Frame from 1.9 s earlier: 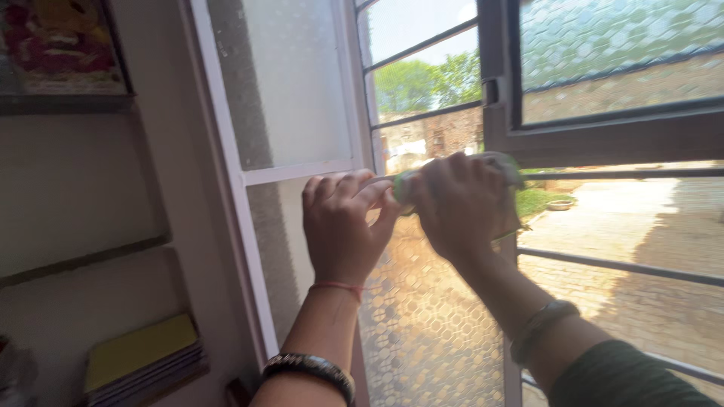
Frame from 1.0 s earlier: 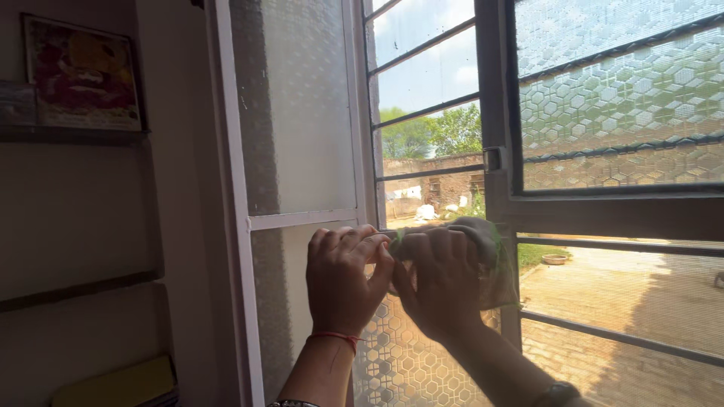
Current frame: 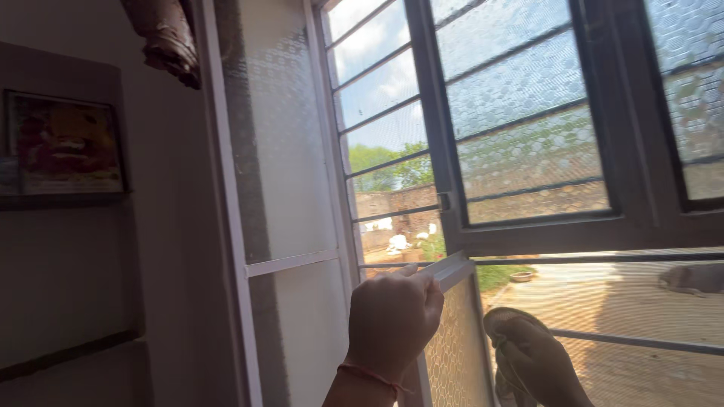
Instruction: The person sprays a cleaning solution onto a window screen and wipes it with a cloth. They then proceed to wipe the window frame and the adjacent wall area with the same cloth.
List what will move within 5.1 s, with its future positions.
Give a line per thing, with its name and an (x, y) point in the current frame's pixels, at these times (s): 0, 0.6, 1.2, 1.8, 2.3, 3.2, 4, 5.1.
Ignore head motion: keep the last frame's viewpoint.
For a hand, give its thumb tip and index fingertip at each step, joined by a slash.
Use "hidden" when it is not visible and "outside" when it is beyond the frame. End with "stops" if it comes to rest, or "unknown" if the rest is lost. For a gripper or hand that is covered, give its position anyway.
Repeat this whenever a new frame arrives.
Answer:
grey-purple cloth with green trim: (507, 345) outside outside outside outside (626, 350) (611, 278) (553, 245)
clear spray bottle with blue trigger: hidden hidden hidden hidden outside outside (689, 309) (632, 289)
small hinged window sash with patterned glass: (455, 356) outside outside outside outside (573, 380) (538, 298) (537, 306)
left hand: (435, 280)/(429, 288) outside/(609, 351) outside outside outside (607, 276)/(607, 278) (622, 277)/(604, 257) (598, 280)/(581, 222)
right hand: (499, 335)/(489, 321) (608, 368)/(586, 356) outside outside outside (642, 317)/(640, 301) (626, 280)/(662, 263) (590, 260)/(612, 242)

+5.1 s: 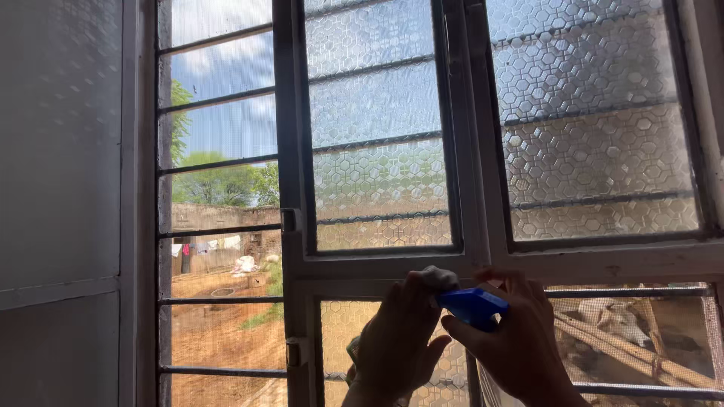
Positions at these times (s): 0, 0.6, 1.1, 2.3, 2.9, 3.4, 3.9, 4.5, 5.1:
grey-purple cloth with green trim: (413, 305) (367, 400) outside outside outside (368, 367) (388, 286) (400, 382) outside
clear spray bottle with blue trigger: (492, 373) outside outside outside outside stops
small hinged window sash with patterned glass: (390, 379) outside outside stops
left hand: (450, 347)/(441, 283) (388, 357)/(359, 320) outside outside outside (367, 338)/(364, 321) (423, 288)/(408, 267) outside/(444, 381) outside
right hand: (445, 325)/(464, 306) (448, 398)/(475, 379) outside outside outside (433, 368)/(435, 331) (442, 281)/(433, 261) (447, 280)/(445, 261) (453, 295)/(445, 275)

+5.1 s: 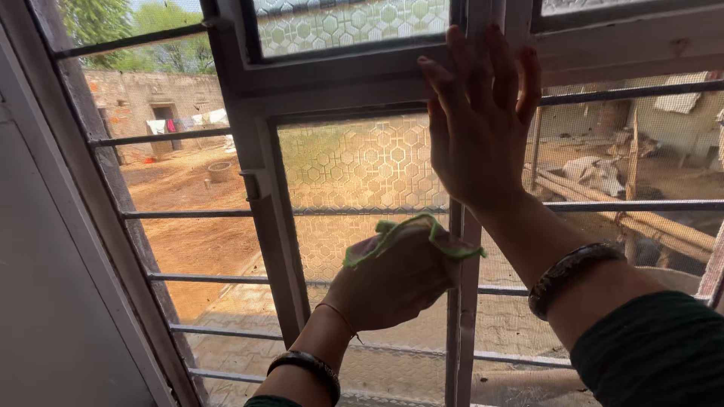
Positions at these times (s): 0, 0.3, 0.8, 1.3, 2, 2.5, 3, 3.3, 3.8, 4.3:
grey-purple cloth with green trim: (409, 243) (309, 173) (325, 298) (380, 160) (357, 355) (399, 198) (428, 296) (383, 213) (349, 318) (418, 345)
left hand: (444, 283)/(454, 254) (355, 185)/(345, 155) (377, 311)/(364, 302) (431, 186)/(420, 151) (401, 374)/(395, 342) (447, 220)/(438, 189) (473, 324)/(467, 281) (434, 225)/(406, 195) (384, 323)/(357, 299) (466, 385)/(466, 351)
right hand: (435, 96)/(424, 63) (442, 97)/(437, 71) (466, 118)/(460, 79) (476, 166)/(489, 129) (481, 191)/(501, 158) (465, 241)/(505, 212) (477, 235)/(508, 214) (487, 265)/(504, 251) (479, 273)/(499, 256) (470, 276)/(489, 265)

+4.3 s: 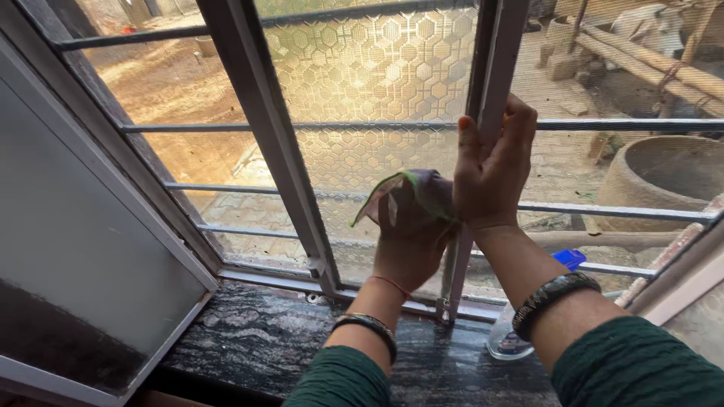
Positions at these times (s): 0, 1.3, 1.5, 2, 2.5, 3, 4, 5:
grey-purple cloth with green trim: (407, 198) (424, 237) (439, 253) (372, 264) (395, 274) (419, 282) (352, 281) (328, 193)
left hand: (452, 233)/(456, 204) (440, 278)/(454, 252) (436, 287)/(449, 272) (361, 289)/(370, 284) (386, 286)/(400, 280) (410, 294)/(424, 295) (343, 282)/(356, 282) (302, 136)/(276, 95)
right hand: (465, 118)/(489, 104) (447, 190)/(466, 191) (464, 204)/(480, 221) (469, 206)/(490, 223) (484, 213)/(506, 220) (464, 219)/(482, 226) (446, 254)/(483, 235) (319, 204)/(320, 182)

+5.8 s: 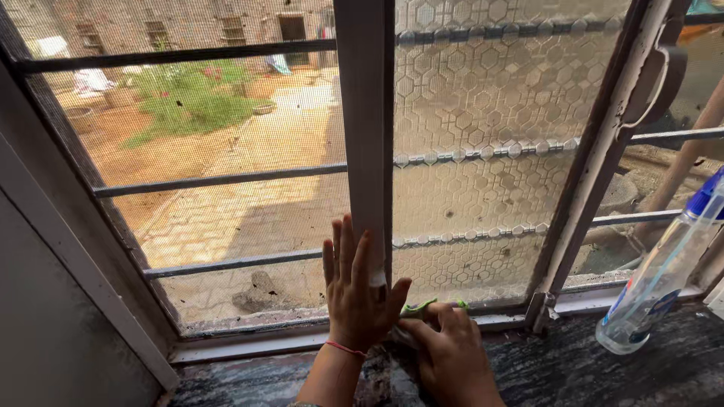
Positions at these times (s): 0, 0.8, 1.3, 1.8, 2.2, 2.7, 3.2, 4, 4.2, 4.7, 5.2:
grey-purple cloth with green trim: (430, 311) (429, 322) (426, 322) (421, 338) (434, 340) (439, 332) (503, 332) (494, 335) (488, 338) (509, 343) (558, 334)
left hand: (405, 278)/(366, 230) (395, 286)/(379, 249) (397, 288)/(345, 244) (404, 288)/(351, 248) (398, 291)/(346, 252) (483, 366)/(512, 337) (466, 339)/(472, 300) (478, 353)/(478, 333) (458, 323)/(460, 331) (494, 300)/(506, 291) (555, 327)/(552, 303)
right hand: (415, 343)/(404, 320) (408, 352)/(398, 324) (412, 348)/(406, 321) (416, 359)/(410, 343) (412, 370)/(397, 354) (426, 362)/(432, 332) (509, 351)/(503, 326) (504, 349)/(506, 326) (515, 340)/(528, 321) (572, 353)/(595, 329) (564, 362)/(579, 329)

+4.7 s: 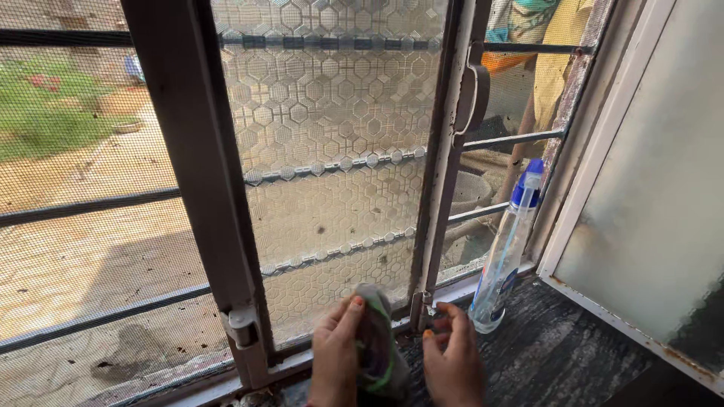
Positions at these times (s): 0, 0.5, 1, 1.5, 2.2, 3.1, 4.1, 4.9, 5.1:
grey-purple cloth with green trim: (379, 339) (416, 319) (411, 315) (414, 306) (406, 297) (403, 320) (357, 352) (316, 353) (250, 378)
left hand: (361, 301)/(371, 291) (413, 312)/(408, 292) (407, 302)/(402, 295) (408, 302)/(406, 291) (398, 314)/(397, 283) (400, 336)/(402, 317) (368, 350)/(373, 330) (322, 373)/(317, 358) (282, 385)/(278, 367)
right hand: (430, 333)/(443, 306) (425, 343)/(432, 310) (421, 346)/(430, 309) (419, 340)/(427, 305) (418, 336)/(427, 305) (418, 337)/(427, 306) (418, 343)/(428, 311) (391, 361)/(394, 332) (386, 358)/(383, 344)

